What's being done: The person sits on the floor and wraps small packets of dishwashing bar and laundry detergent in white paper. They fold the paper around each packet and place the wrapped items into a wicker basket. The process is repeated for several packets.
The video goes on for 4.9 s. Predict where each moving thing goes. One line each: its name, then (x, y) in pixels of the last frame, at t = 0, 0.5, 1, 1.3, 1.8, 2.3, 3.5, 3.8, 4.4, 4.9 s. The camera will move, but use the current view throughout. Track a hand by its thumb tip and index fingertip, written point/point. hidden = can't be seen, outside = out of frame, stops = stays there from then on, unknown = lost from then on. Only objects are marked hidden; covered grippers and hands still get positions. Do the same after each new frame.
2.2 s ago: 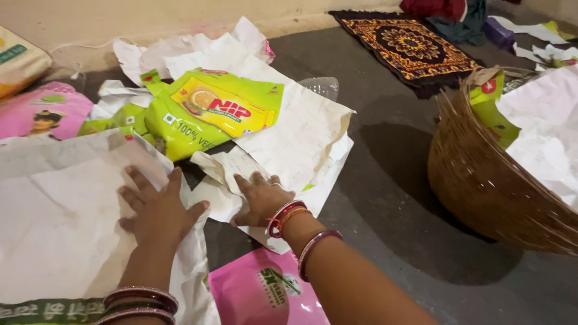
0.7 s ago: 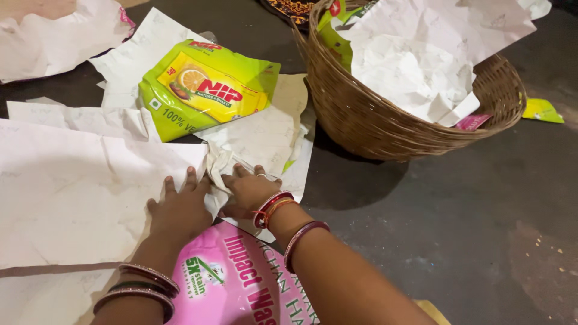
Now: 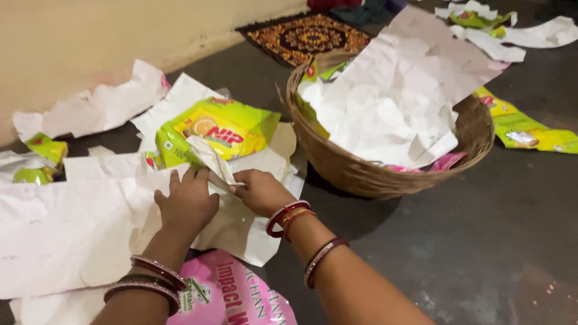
small crumpled white paper piece: (213, 162) (228, 131) (125, 128) (43, 178) hidden hidden hidden hidden hidden hidden
left hand: (213, 199)/(205, 172) (229, 175)/(196, 104) (221, 166)/(157, 98) (179, 155)/(172, 133) (149, 121)/(171, 126) (179, 159)/(177, 134) (196, 196)/(184, 156) (192, 193)/(181, 161) (176, 196)/(166, 164) (162, 195)/(147, 161)
right hand: (232, 190)/(232, 186) (254, 174)/(258, 172) (252, 165)/(242, 152) (246, 166)/(229, 158) (276, 166)/(268, 159) (308, 183)/(284, 168) (304, 135)/(304, 104) (311, 127)/(316, 100) (333, 109)/(341, 85) (343, 121)/(368, 94)

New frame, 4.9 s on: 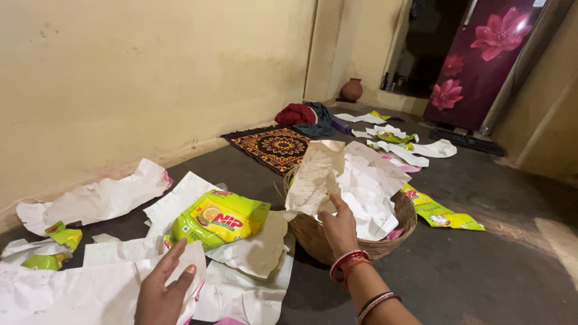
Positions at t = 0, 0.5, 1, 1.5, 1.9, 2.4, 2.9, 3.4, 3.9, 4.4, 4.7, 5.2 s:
small crumpled white paper piece: (315, 179) (327, 198) (327, 210) (321, 210) (318, 213) (326, 238) stops
left hand: (194, 266)/(182, 241) (186, 266)/(177, 239) (188, 259)/(180, 234) (190, 264)/(185, 236) (192, 271)/(187, 245) (195, 277)/(187, 250) (200, 290)/(198, 260) (189, 298)/(189, 269) (184, 307)/(190, 278) outside/(190, 300) outside/(186, 309) outside/(176, 304)
right hand: (320, 209)/(333, 192) (330, 232)/(344, 214) (340, 219)/(350, 204) (329, 229)/(338, 213) (323, 241)/(339, 213) (328, 260)/(341, 228) (322, 266)/(335, 234) (325, 275)/(337, 240) (329, 277)/(333, 250) (330, 279)/(333, 249) stops

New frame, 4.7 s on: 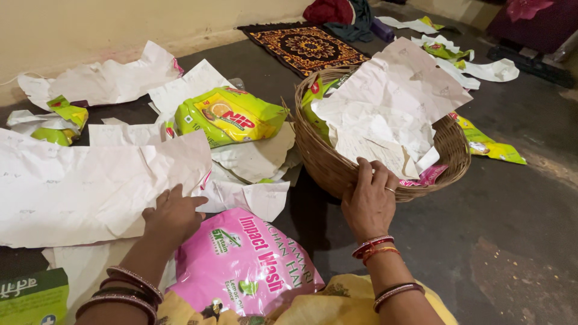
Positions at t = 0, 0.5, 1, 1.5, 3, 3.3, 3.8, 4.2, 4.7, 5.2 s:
large white sheet with pink corner: (90, 188) (90, 188) (86, 188) (94, 193) (100, 194) (100, 195) (99, 194) (97, 191) (110, 187) (120, 181)
left hand: (202, 218)/(204, 198) (204, 213)/(195, 193) (179, 191)/(190, 176) (179, 179)/(166, 152) (181, 155)/(172, 152) (171, 150)/(163, 144) (167, 149)/(157, 140) (173, 153)/(167, 140) (180, 148)/(170, 131) (197, 150)/(190, 130)
right hand: (353, 188)/(362, 158) (354, 191)/(361, 161) (352, 190)/(362, 161) (350, 190)/(361, 161) (341, 193)/(355, 164) (338, 188)/(354, 160) (325, 169)/(339, 139) (305, 150)/(321, 115) (279, 135)/(296, 100) (254, 130)/(274, 98)

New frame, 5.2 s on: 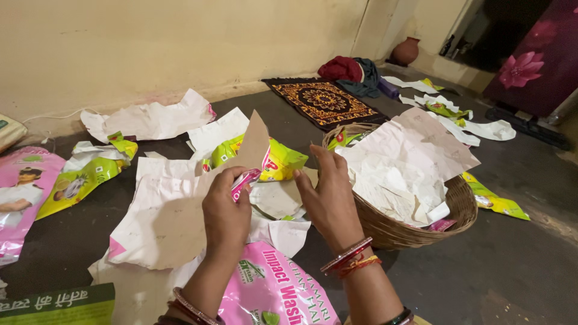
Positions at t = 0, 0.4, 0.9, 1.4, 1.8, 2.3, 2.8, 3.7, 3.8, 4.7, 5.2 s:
large white sheet with pink corner: (182, 209) (197, 204) (215, 197) (235, 182) (236, 168) (249, 165) (245, 168) (232, 187) (228, 192) (213, 208) (216, 210)
left hand: (246, 187)/(243, 170) (256, 192)/(258, 174) (263, 202)/(276, 181) (283, 203)/(294, 193) (271, 215)/(286, 190) (250, 209)/(268, 193) (273, 211)/(282, 185) (268, 203)/(282, 183) (266, 201)/(278, 182) (291, 190)/(283, 197) (277, 191)/(271, 202)
right hand: (299, 174)/(315, 148) (287, 160)/(301, 154) (285, 156)/(292, 155) (294, 177)/(293, 169) (307, 181)/(301, 171) (315, 176)/(302, 178) (326, 179)/(307, 181) (321, 169)/(311, 176) (316, 173)/(303, 174) (293, 194)/(287, 177) (283, 194)/(282, 177)

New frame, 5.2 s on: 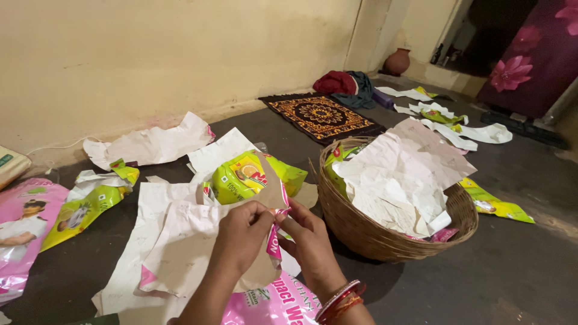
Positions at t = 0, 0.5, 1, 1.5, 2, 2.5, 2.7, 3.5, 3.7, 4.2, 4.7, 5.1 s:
large white sheet with pink corner: (215, 237) (215, 240) (217, 242) (207, 247) (208, 244) (200, 245) (202, 244) (203, 240) (202, 240) (194, 244) (196, 247) (197, 239)
left hand: (274, 214)/(269, 225) (255, 212)/(262, 220) (254, 213)/(260, 217) (255, 216)/(260, 221) (259, 213)/(265, 216) (260, 210)/(266, 214) (257, 209)/(262, 215) (245, 209)/(252, 214) (242, 209)/(250, 211) (253, 209)/(259, 213) (255, 208)/(261, 215) (258, 209)/(263, 210)
right hand: (280, 217)/(279, 198) (266, 207)/(276, 197) (269, 211)/(277, 195) (263, 219)/(273, 199) (273, 208)/(277, 212) (275, 212)/(273, 215) (282, 209)/(278, 214) (311, 203)/(306, 205) (307, 204)/(303, 205) (265, 208)/(265, 211) (258, 226)/(266, 205) (270, 218)/(273, 208)

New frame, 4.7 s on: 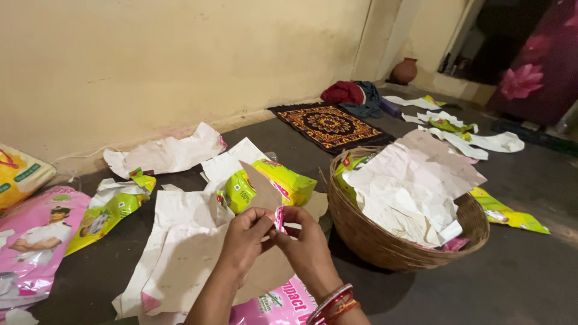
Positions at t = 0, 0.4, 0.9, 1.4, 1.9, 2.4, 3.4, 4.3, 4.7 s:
large white sheet with pink corner: (215, 253) (217, 244) (227, 230) (248, 216) (260, 203) (261, 192) (253, 191) (264, 198) (266, 199)
left hand: (270, 216)/(276, 222) (274, 216)/(278, 218) (274, 225)/(270, 207) (277, 238)/(273, 213) (263, 242)/(243, 221) (238, 236)/(209, 228) (231, 231)/(221, 217) (236, 229)/(226, 214) (243, 232)/(232, 215)
right hand: (274, 233)/(281, 213) (286, 225)/(288, 216) (310, 216)/(313, 209) (334, 213)/(337, 208) (354, 215)/(360, 208) (364, 217)/(369, 210) (366, 228)/(372, 225) (368, 229)/(377, 230) (376, 221)/(379, 222)

